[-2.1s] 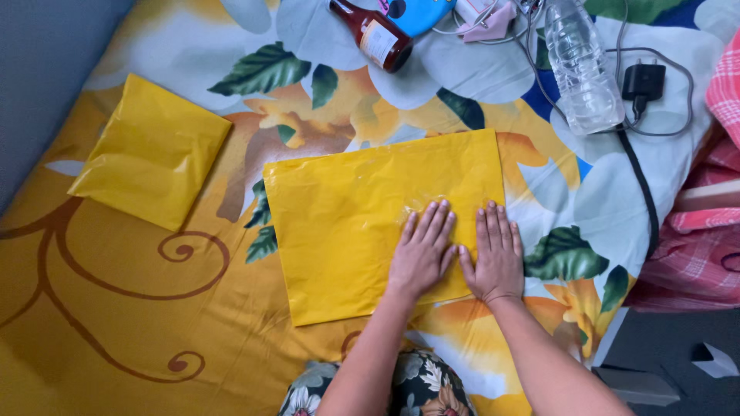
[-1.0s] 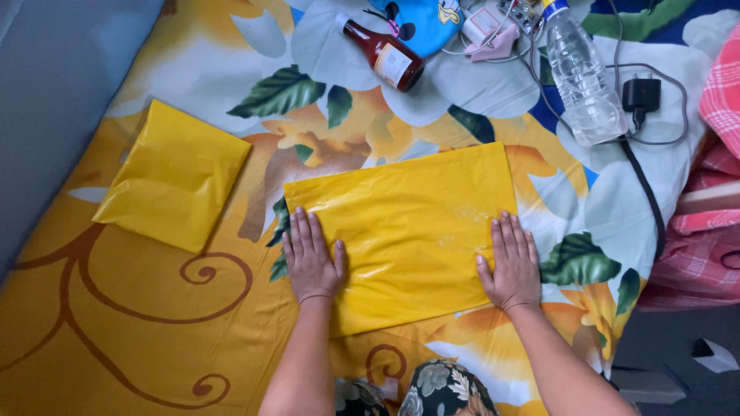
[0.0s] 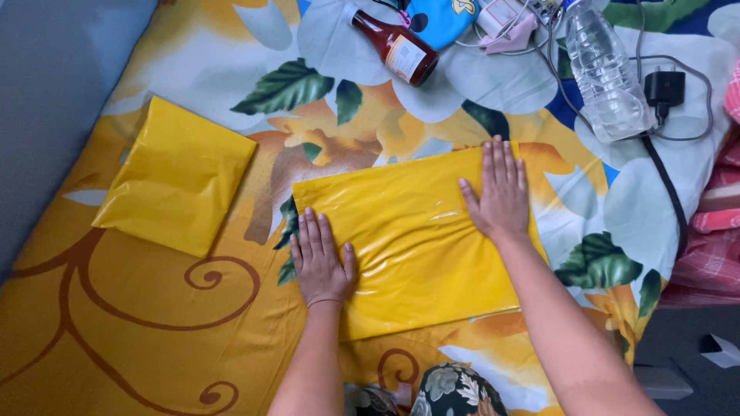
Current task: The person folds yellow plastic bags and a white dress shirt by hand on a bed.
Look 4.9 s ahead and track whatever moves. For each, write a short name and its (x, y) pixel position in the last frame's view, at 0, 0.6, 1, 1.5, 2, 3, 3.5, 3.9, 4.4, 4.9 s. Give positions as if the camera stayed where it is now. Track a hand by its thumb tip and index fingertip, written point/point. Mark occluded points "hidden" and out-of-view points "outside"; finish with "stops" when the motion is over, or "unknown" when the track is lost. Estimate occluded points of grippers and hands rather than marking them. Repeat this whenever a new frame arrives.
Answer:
yellow plastic bag: (419, 239) (424, 244) (425, 244) (423, 250) (432, 253) (424, 250) (427, 255) (398, 250) (401, 241) (404, 239)
left hand: (347, 244)/(318, 215) (348, 246)/(319, 216) (350, 244)/(322, 214) (338, 230)/(295, 209) (314, 202)/(305, 208) (342, 291)/(340, 283) (345, 296)/(343, 294) (338, 325)/(337, 331) (379, 326)/(364, 338) (341, 224)/(335, 220)
right hand: (462, 181)/(491, 143) (454, 166)/(488, 136) (388, 205)/(402, 165) (479, 187)/(503, 155) (466, 186)/(484, 156) (394, 220)/(409, 184) (407, 251)/(416, 209) (454, 293)/(428, 271) (509, 234)/(509, 233) (483, 236)/(480, 239)

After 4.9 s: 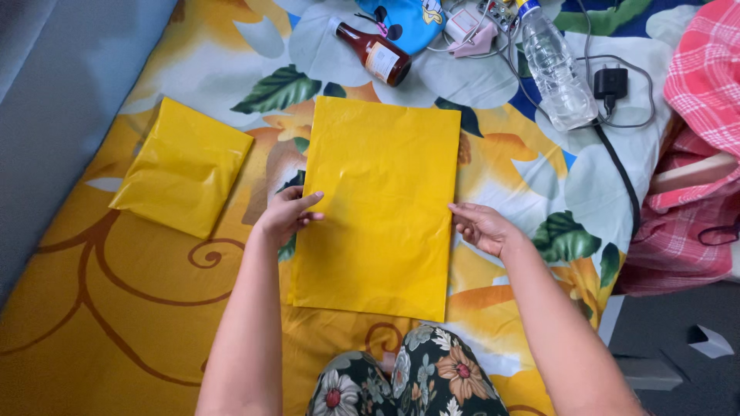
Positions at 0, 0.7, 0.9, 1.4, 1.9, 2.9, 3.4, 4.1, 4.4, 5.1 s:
yellow plastic bag: (378, 208) (404, 182) (399, 235) (397, 233) (399, 235) (399, 218) (399, 224) (399, 226) (402, 226) (396, 233)
left hand: (319, 194)/(315, 194) (320, 164)/(310, 152) (312, 232)/(324, 213) (326, 278)/(358, 249) (318, 266)/(344, 241) (357, 224)/(345, 192) (355, 223)/(341, 192) (354, 222)/(341, 191) (354, 221)/(342, 190) (340, 257)/(353, 229)
right hand: (453, 206)/(451, 210) (514, 168)/(518, 158) (482, 230)/(474, 221) (475, 262)/(446, 235) (483, 252)/(459, 235) (365, 169)/(394, 131) (323, 183)/(318, 143) (378, 213)/(383, 173) (425, 206)/(444, 169) (477, 276)/(461, 244)

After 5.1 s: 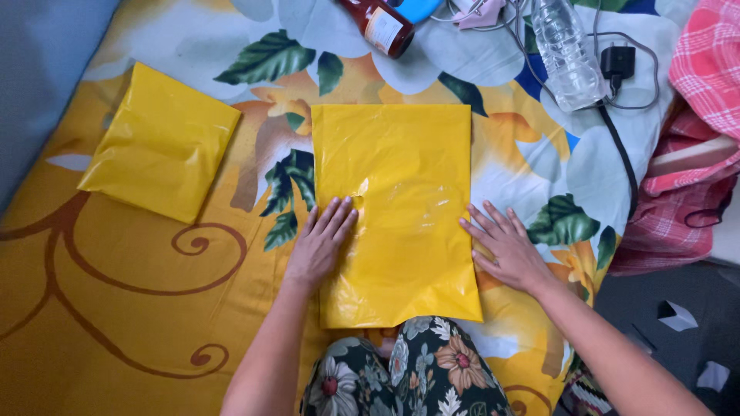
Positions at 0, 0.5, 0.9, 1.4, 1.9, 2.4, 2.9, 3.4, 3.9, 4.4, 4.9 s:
yellow plastic bag: (395, 213) (394, 221) (396, 201) (390, 177) (411, 172) (404, 190) (406, 191) (404, 198) (426, 227) stops
left hand: (338, 239)/(352, 209) (353, 263)/(352, 234) (343, 274)/(362, 242) (312, 222)/(320, 235) (343, 203)/(336, 211) (336, 224)/(331, 235) (336, 231)/(330, 239) (330, 239)/(323, 247) (287, 288)/(269, 284) (331, 307)/(305, 292) (330, 304)/(300, 288)
right hand: (478, 252)/(463, 221) (474, 285)/(455, 252) (455, 233)/(458, 231) (468, 194)/(470, 202) (487, 180)/(488, 184) (484, 191)/(488, 197) (470, 189)/(482, 187) (498, 180)/(501, 185) (628, 279)/(630, 282) outside (652, 349)/(656, 340)

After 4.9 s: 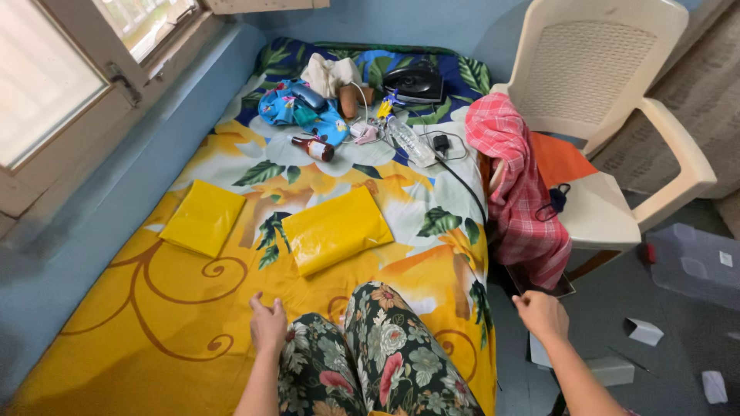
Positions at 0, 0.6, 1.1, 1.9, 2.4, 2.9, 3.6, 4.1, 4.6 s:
yellow plastic bag: (336, 230) (336, 230) (322, 224) (326, 227) (330, 204) (323, 224) stops
left hand: (279, 297)/(259, 291) (337, 282)/(325, 262) (339, 266)/(331, 242) (316, 279)/(289, 262) (285, 238)/(285, 250) (286, 267)/(278, 270) (349, 275)/(351, 254) (319, 269)/(305, 269) (285, 204)/(285, 204)
right hand: (516, 296)/(521, 292) (363, 276)/(364, 249) (319, 261)/(319, 238) (376, 249)/(384, 221) (387, 207)/(396, 216) (380, 222)/(388, 219) (356, 273)/(355, 251) (377, 244)/(382, 245) (356, 185)/(358, 186)

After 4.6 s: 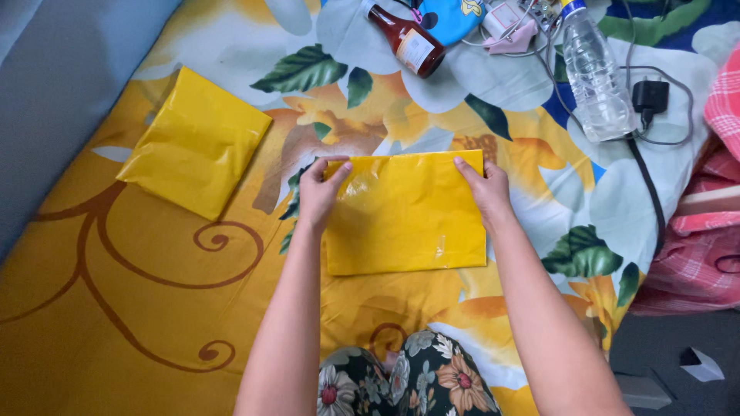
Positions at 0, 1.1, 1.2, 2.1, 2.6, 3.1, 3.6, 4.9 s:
yellow plastic bag: (404, 213) (412, 257) (412, 265) (406, 211) (411, 224) (403, 253) (414, 251) (410, 270)
left hand: (348, 167)/(346, 162) (360, 220)/(345, 225) (358, 230)/(342, 234) (338, 208)/(326, 219) (347, 211)/(334, 215) (336, 245)/(329, 260) (374, 227)/(358, 194) (367, 251)/(342, 218)
right hand: (459, 162)/(459, 162) (483, 210)/(488, 225) (481, 223)/(487, 236) (481, 196)/(482, 216) (481, 201)/(479, 208) (470, 216)/(477, 226) (468, 208)/(481, 226) (455, 269)/(491, 243)

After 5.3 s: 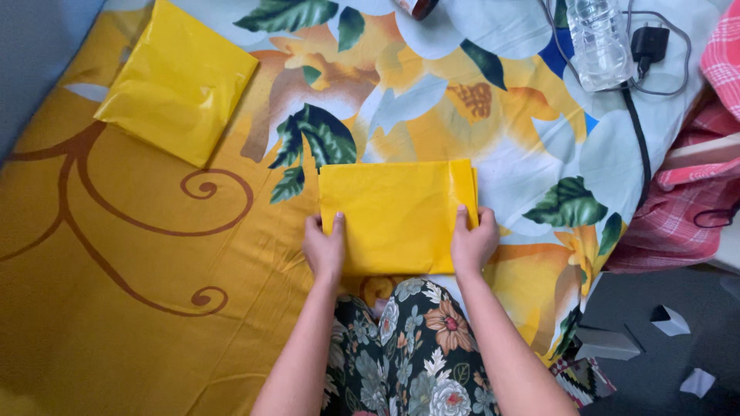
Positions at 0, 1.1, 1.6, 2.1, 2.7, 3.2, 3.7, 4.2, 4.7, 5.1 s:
yellow plastic bag: (398, 217) (394, 208) (427, 100) (375, 188) (393, 195) (399, 186) (411, 150) (402, 174) (399, 185) (396, 183)
left hand: (337, 213)/(323, 217) (380, 241)/(366, 254) (341, 151)/(355, 118) (323, 216)/(340, 183) (326, 218)/(352, 163) (342, 206)/(361, 167) (359, 158)/(352, 168) (352, 186)/(345, 189) (352, 214)/(344, 207) (357, 211)/(347, 196)
right hand: (464, 206)/(473, 210) (380, 173)/(390, 148) (448, 115)/(444, 90) (434, 216)/(408, 194) (434, 228)/(412, 199) (439, 211)/(427, 197) (443, 184)/(452, 203) (437, 200)/(449, 211) (369, 205)/(369, 172) (348, 205)/(351, 166)

